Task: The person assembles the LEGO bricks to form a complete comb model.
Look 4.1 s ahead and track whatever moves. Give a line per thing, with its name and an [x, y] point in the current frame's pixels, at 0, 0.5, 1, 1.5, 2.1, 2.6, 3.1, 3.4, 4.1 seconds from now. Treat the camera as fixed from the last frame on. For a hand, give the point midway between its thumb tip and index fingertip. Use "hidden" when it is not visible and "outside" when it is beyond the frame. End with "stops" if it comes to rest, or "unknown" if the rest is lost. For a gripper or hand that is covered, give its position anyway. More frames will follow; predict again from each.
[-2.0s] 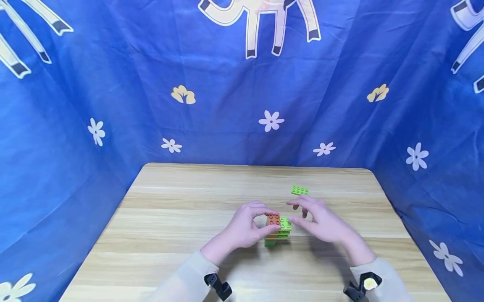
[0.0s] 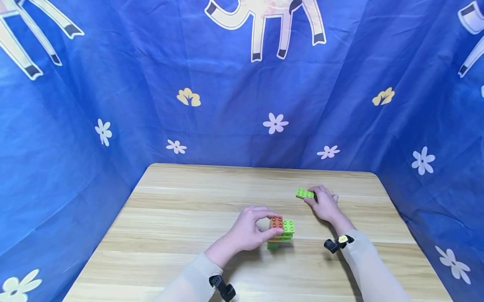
lime green 2x4 LEGO plate: [306, 194] [307, 189] [304, 189] [297, 199] [287, 214] [283, 219] stops
right hand: [295, 194] [296, 189] [292, 190] [284, 202] [274, 216] [271, 221] stops

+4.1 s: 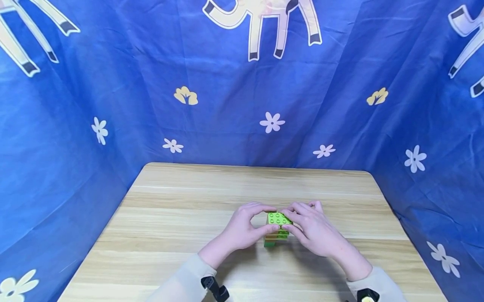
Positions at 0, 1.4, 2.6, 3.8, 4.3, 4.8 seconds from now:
lime green 2x4 LEGO plate: [280, 218] [280, 219] [280, 213] [279, 199] [277, 194] [276, 191]
green and brown LEGO comb assembly: [275, 232] [276, 233] [276, 229] [275, 220] [274, 217] [273, 214]
left hand: [266, 219] [267, 221] [261, 217] [260, 204] [259, 200] [257, 197]
right hand: [267, 222] [267, 222] [267, 215] [272, 207] [272, 203] [270, 199]

